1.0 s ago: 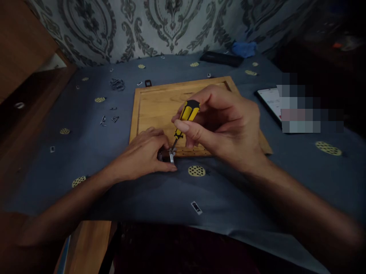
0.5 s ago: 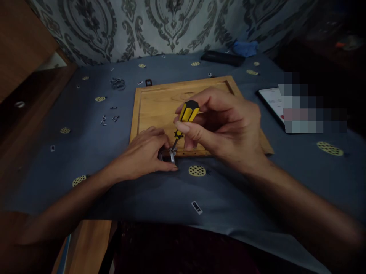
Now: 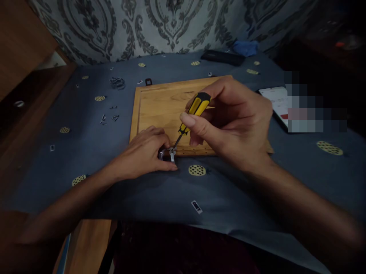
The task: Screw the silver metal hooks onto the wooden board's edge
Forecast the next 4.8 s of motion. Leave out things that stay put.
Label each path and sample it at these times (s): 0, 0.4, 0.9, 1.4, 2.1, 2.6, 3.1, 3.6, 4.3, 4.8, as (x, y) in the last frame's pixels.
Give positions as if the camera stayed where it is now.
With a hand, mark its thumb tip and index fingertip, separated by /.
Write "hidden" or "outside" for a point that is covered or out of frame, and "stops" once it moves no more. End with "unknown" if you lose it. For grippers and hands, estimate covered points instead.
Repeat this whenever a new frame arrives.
yellow and black screwdriver: (190, 116) (189, 119) (187, 122) (187, 122) (189, 121) (191, 120) (185, 123) (185, 120) (191, 120) (187, 121)
right hand: (171, 124)/(199, 118) (170, 129)/(197, 120) (171, 134)/(188, 119) (171, 134)/(187, 121) (174, 129)/(196, 122) (172, 128)/(196, 121) (173, 132)/(185, 123) (177, 123)/(183, 114) (176, 119)/(200, 111) (175, 126)/(184, 113)

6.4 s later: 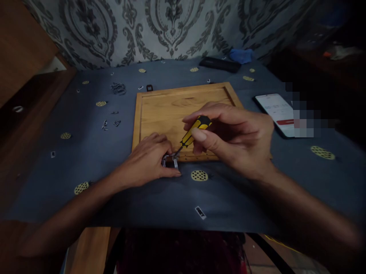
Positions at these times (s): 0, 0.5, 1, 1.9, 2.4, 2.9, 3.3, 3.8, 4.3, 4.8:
yellow and black screwdriver: (192, 134) (199, 133) (194, 136) (202, 137) (195, 138) (192, 139) (207, 136) (194, 139) (189, 140) (202, 135)
right hand: (185, 135)/(187, 127) (191, 129)/(211, 126) (178, 139)/(200, 130) (196, 128)/(208, 130) (181, 142)/(198, 134) (184, 141)/(189, 133) (193, 134)/(212, 127) (180, 144)/(200, 135) (181, 145)/(193, 135) (188, 138)/(213, 129)

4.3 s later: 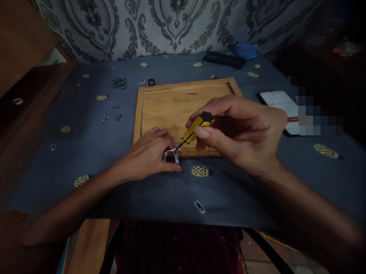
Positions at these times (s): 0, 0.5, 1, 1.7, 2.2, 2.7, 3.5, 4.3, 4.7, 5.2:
yellow and black screwdriver: (193, 131) (207, 125) (196, 129) (194, 131) (206, 126) (195, 130) (194, 130) (192, 131) (196, 133) (188, 117)
right hand: (184, 137)/(196, 126) (191, 128)/(219, 119) (183, 135)/(207, 127) (181, 133)/(199, 136) (203, 118)/(209, 121) (185, 131)/(198, 129) (179, 141)/(197, 123) (187, 127)/(183, 127) unknown

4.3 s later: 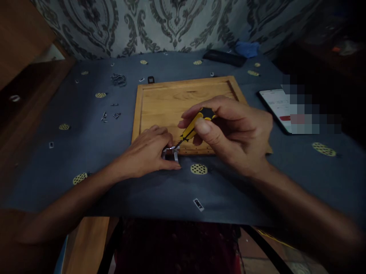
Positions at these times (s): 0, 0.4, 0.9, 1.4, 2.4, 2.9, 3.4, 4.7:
yellow and black screwdriver: (191, 128) (194, 129) (187, 113) (192, 119) (201, 118) (192, 117) (188, 121) (185, 121)
left hand: (179, 165)/(172, 150) (180, 164)/(174, 149) (180, 164)/(170, 152) (181, 165)/(169, 152) (170, 141)/(161, 135) (141, 114)/(138, 117) (91, 93)/(95, 96) (118, 115)/(115, 110)

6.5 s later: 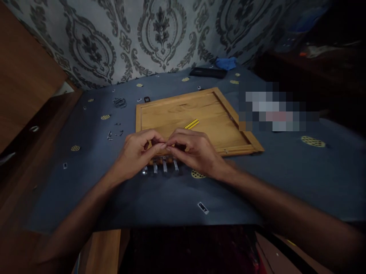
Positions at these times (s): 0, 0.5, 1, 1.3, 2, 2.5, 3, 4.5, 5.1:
left hand: (166, 143)/(163, 146) (162, 150)/(159, 154) (164, 152)/(163, 155) (172, 153)/(170, 157) (180, 156)/(175, 157) (181, 156)/(175, 157) (180, 157)/(175, 160) (183, 157)/(174, 158) (168, 171)/(165, 154)
right hand: (165, 146)/(167, 151) (184, 140)/(180, 143) (183, 142)/(180, 147) (181, 145)/(180, 150) (181, 147)/(177, 150) (180, 146)/(177, 149) (180, 147)/(176, 149) (181, 146)/(178, 149) (181, 154)/(176, 158)

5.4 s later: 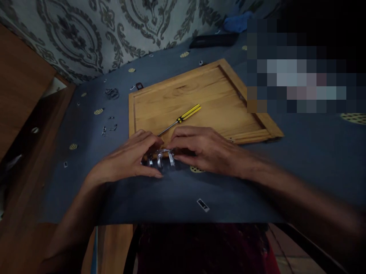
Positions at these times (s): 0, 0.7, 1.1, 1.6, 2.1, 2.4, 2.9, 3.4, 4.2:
left hand: (167, 176)/(162, 151) (172, 173)/(164, 155) (171, 174)/(165, 154) (176, 173)/(167, 153) (176, 173)/(167, 153) (176, 174)/(167, 154) (177, 173)/(166, 155) (179, 174)/(164, 157) (174, 171)/(166, 153)

